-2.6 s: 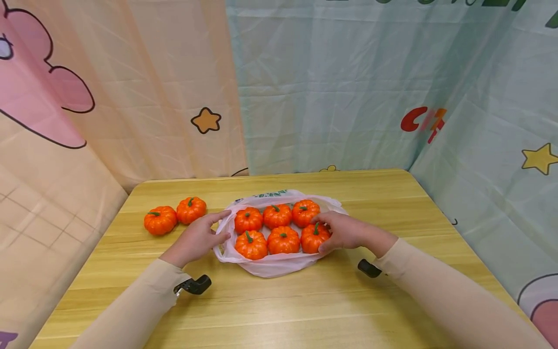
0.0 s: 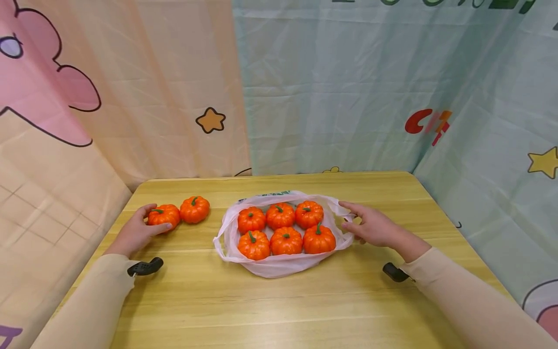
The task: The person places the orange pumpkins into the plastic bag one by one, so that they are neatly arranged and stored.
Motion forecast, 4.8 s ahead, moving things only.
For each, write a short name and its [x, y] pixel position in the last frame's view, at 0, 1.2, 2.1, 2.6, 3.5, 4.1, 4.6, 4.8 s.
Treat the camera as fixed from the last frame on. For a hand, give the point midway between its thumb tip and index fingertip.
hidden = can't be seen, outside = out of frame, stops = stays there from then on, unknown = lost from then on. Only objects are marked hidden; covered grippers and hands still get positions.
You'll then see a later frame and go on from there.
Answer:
small orange pumpkin: [164, 217] [163, 218] [163, 217] [163, 217] [187, 195] [223, 200] [247, 208] [253, 212]
left hand: [160, 214] [159, 215] [159, 215] [156, 213] [182, 193] [218, 198] [243, 206] [251, 209]

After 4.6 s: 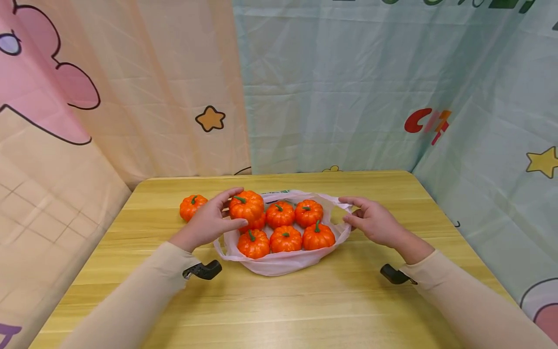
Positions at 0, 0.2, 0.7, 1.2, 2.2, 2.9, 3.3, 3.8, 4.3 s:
small orange pumpkin: [247, 207] [253, 210] [261, 216] [265, 219] stops
left hand: [243, 205] [250, 208] [260, 214] [265, 218] [264, 217] [240, 203] [198, 190] [183, 196] [189, 203]

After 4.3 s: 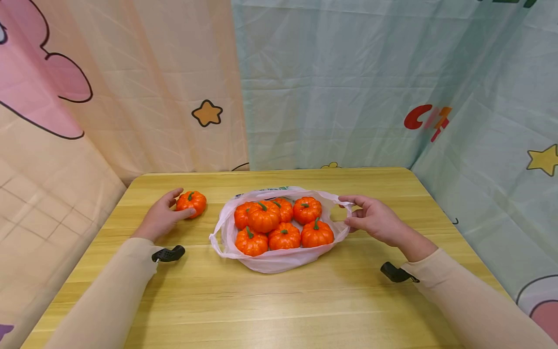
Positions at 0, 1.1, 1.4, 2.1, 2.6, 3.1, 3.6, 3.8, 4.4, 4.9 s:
small orange pumpkin: [192, 205] [192, 205] [192, 204] [192, 204] [195, 197] [234, 179] [282, 186] [292, 192] [298, 205] [302, 210]
left hand: [186, 200] [187, 203] [188, 203] [187, 203] [191, 195] [229, 178] [278, 186] [289, 192] [296, 205] [298, 211]

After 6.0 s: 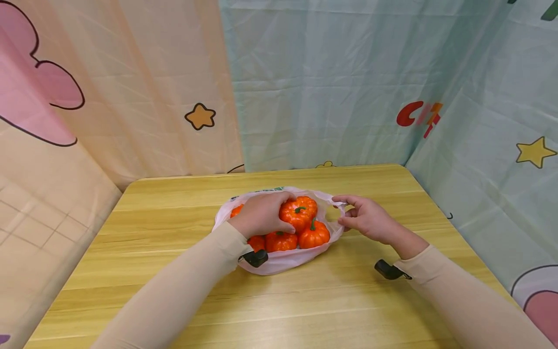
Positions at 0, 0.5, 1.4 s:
left hand: [294, 216] [294, 216] [267, 192]

